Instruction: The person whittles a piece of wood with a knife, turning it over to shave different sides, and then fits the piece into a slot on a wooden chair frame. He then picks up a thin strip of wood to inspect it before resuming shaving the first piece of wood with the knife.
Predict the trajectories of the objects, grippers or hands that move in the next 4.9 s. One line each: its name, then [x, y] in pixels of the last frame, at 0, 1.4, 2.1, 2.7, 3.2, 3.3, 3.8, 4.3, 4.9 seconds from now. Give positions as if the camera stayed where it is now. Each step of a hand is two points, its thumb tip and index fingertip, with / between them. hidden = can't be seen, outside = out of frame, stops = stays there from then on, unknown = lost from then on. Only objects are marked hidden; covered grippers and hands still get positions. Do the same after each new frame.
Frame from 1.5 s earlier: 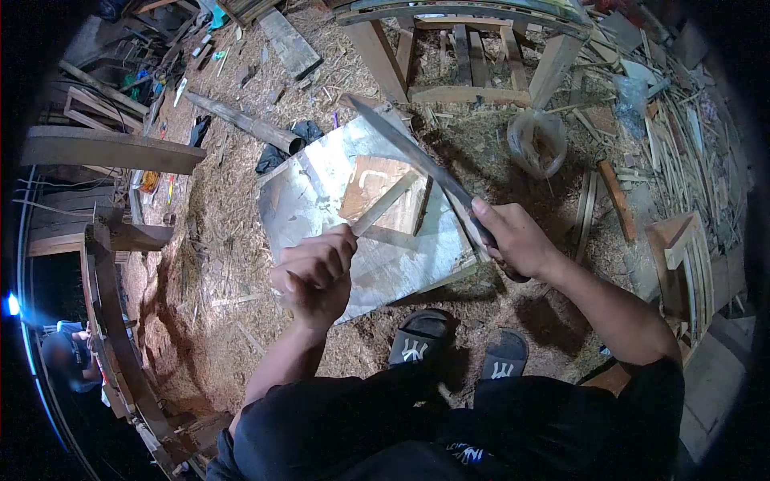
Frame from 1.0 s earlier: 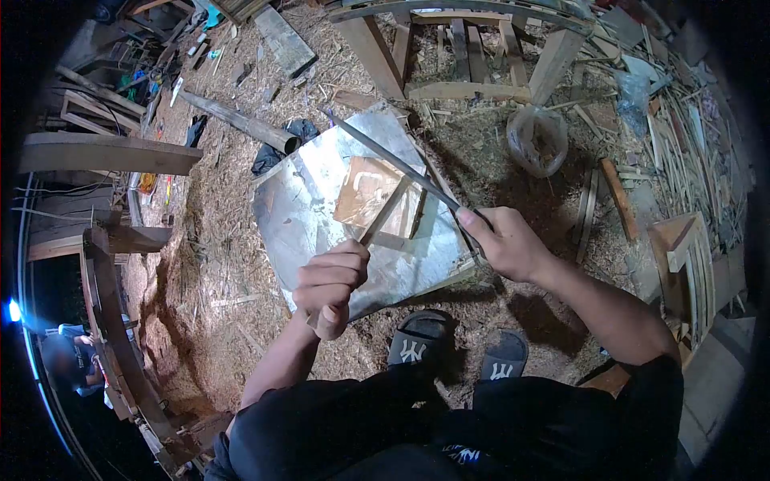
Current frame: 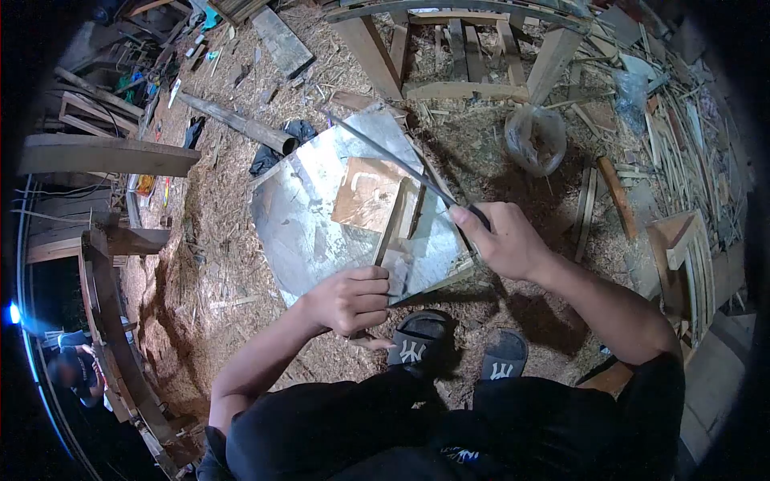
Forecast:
long knife with black handle: [419, 178] [410, 185] [412, 193] [424, 187] [432, 178] [428, 143] [414, 150] [436, 190] [412, 195]
thin wooden strip: [383, 245] [358, 235] [360, 231] [363, 231] [364, 230] [364, 231] [364, 231] [364, 232] [368, 240]
left hand: [395, 334]/[367, 312] [345, 268]/[347, 235] [338, 274]/[356, 227] [340, 274]/[357, 228] [340, 275]/[357, 226] [340, 278]/[357, 229] [341, 277]/[357, 229] [342, 278]/[358, 231] [348, 271]/[359, 240]
right hand: [453, 207]/[480, 241] [451, 219]/[470, 244] [440, 222]/[460, 244] [448, 208]/[473, 252] [453, 203]/[479, 254] [467, 188]/[484, 238] [461, 213]/[476, 246] [445, 225]/[470, 255] [451, 222]/[474, 240]

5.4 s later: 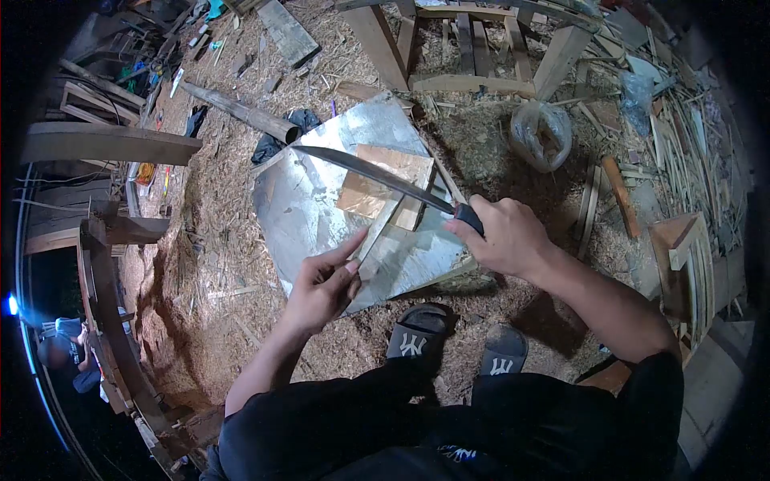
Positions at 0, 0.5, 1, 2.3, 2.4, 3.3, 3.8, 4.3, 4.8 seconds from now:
long knife with black handle: [407, 189] [412, 187] [417, 194] [433, 155] [415, 172] [394, 259] [401, 216] [401, 236] [415, 214]
thin wooden strip: [374, 234] [388, 238] [390, 237] [391, 228] [391, 231] [387, 230] [387, 241] [392, 250] [392, 239]
left hand: [357, 263]/[366, 232] [374, 264]/[381, 230] [376, 264]/[384, 230] [377, 260]/[383, 232] [378, 256]/[384, 230] [379, 259]/[379, 259] [374, 253]/[377, 259] [385, 251]/[392, 264] [382, 253]/[385, 255]
right hand: [448, 223]/[481, 221] [461, 220]/[491, 207] [464, 229]/[494, 212] [480, 197]/[505, 193] [469, 212]/[497, 205] [441, 277]/[472, 250] [456, 254]/[487, 240] [456, 257]/[487, 232] [469, 249]/[498, 234]

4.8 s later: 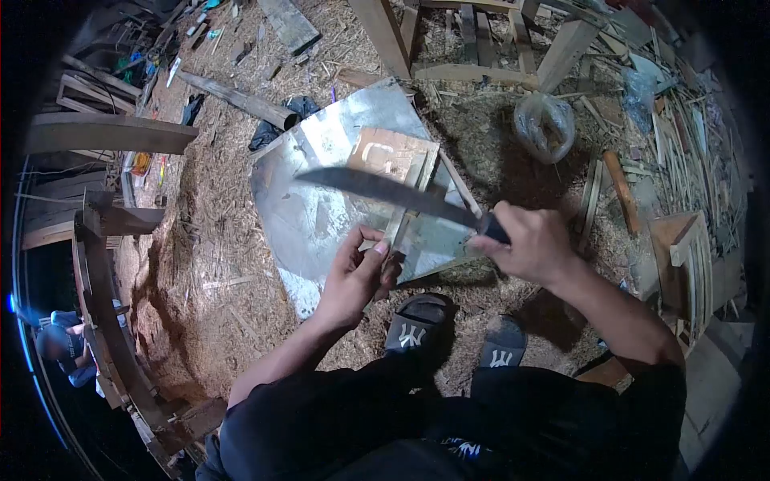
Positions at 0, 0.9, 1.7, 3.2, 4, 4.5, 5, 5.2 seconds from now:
long knife with black handle: [419, 201] [403, 219] [423, 188] [430, 155] [533, 171] [509, 150] stops
thin wooden strip: [395, 226] [395, 235] [402, 225] [389, 228] [395, 195] [418, 203] [424, 190] [423, 191]
left hand: [384, 240]/[388, 242] [390, 246]/[402, 258] [388, 249]/[401, 263] [369, 242]/[382, 262] [365, 219]/[389, 216] [380, 225]/[386, 208] [347, 204]/[358, 204] [345, 202]/[357, 200]
right hand: [474, 238]/[503, 223] [462, 253]/[489, 233] [475, 224]/[507, 211] [470, 185]/[488, 211] [556, 193]/[567, 194] [485, 164]/[478, 177] [509, 165]/[500, 169] [509, 169]/[498, 163]

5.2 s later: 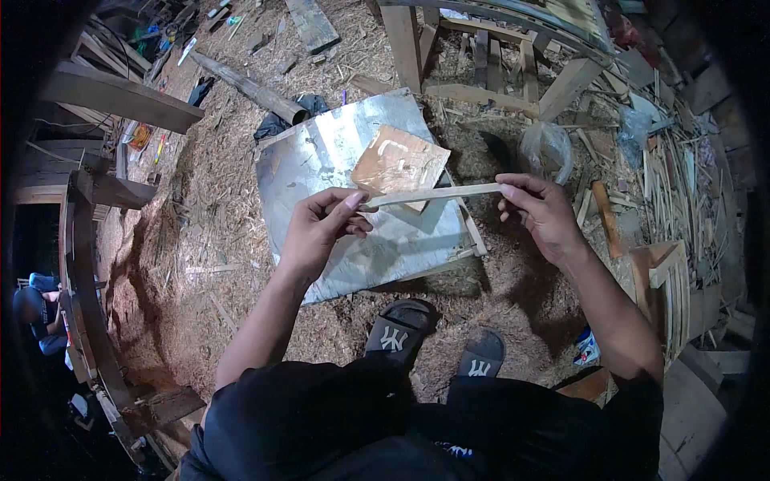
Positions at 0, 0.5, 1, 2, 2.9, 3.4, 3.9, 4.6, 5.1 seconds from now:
long knife with black handle: [509, 166] [509, 166] [509, 166] [509, 166] [509, 166] [509, 166] [509, 166] [522, 187] [519, 191]
thin wooden strip: [428, 194] [429, 194] [429, 191] [428, 192] [421, 193] [419, 191] [413, 214] [339, 182] [361, 185]
left hand: [355, 195]/[364, 195] [354, 194]/[364, 189] [347, 190]/[354, 186] [344, 189]/[348, 182] [334, 190]/[335, 175] [331, 187]/[330, 173] [365, 226]/[374, 216] [297, 200]/[299, 180] [306, 214]/[333, 169]
right hand: [507, 183]/[497, 178] [504, 192]/[500, 181] [509, 184]/[500, 184] [514, 186]/[506, 186] [504, 195]/[494, 181] [509, 188]/[499, 190] [486, 177]/[477, 181] [542, 211]/[550, 195] [519, 218]/[527, 210]

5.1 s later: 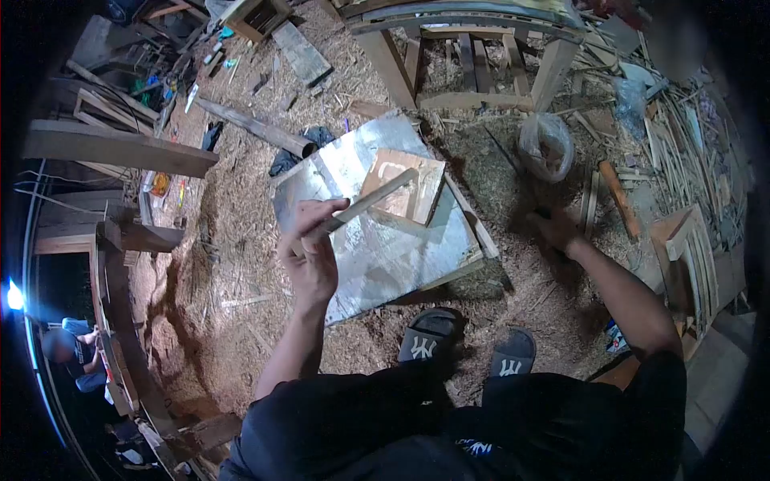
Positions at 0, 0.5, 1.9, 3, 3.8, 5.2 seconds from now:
long knife with black handle: [525, 186] [504, 168] [427, 183] [410, 154] [425, 128] [434, 181]
thin wooden strip: [355, 210] [386, 202] [385, 197] stops
left hand: [310, 243]/[330, 200] [329, 224]/[351, 251] [323, 203]/[338, 244] [325, 189]/[343, 239] stops
right hand: [528, 213]/[536, 204] [520, 203]/[526, 220] [444, 209]/[460, 214] [445, 206]/[464, 214] [459, 188]/[471, 201] [457, 205]/[480, 221]

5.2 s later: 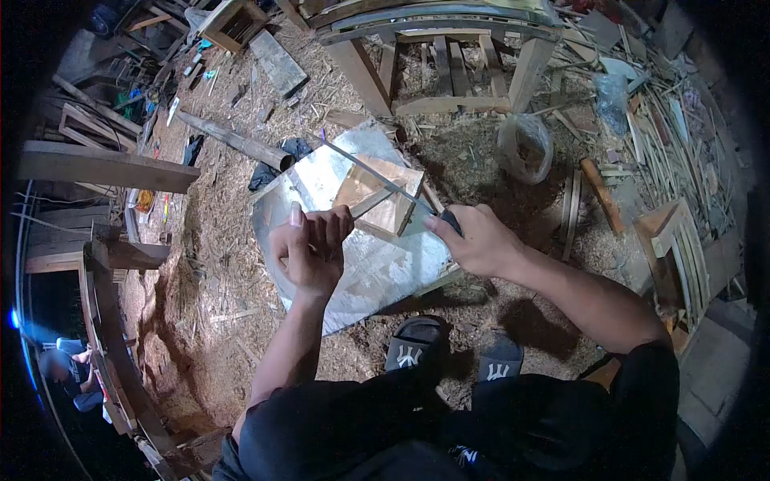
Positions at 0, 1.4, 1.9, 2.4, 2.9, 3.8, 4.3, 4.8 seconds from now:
long knife with black handle: [405, 195] [409, 198] [417, 194] [426, 195] [510, 212] stops
thin wooden strip: [355, 212] [356, 211] [355, 216] [353, 215] [329, 230] [401, 203] [473, 195] [587, 197]
left hand: [292, 208]/[313, 255] [293, 208]/[311, 254] [293, 212]/[312, 254] [285, 213]/[306, 259] [235, 226]/[272, 268] [316, 179]/[346, 181] [385, 176]/[407, 175] [526, 145]/[517, 142]
right hand: [431, 217]/[456, 231] [432, 228]/[454, 236] [435, 229]/[458, 236] [450, 232]/[473, 238] [527, 238]/[540, 230] [490, 208]/[487, 210] [556, 204]/[551, 213] [628, 226]/[626, 222]

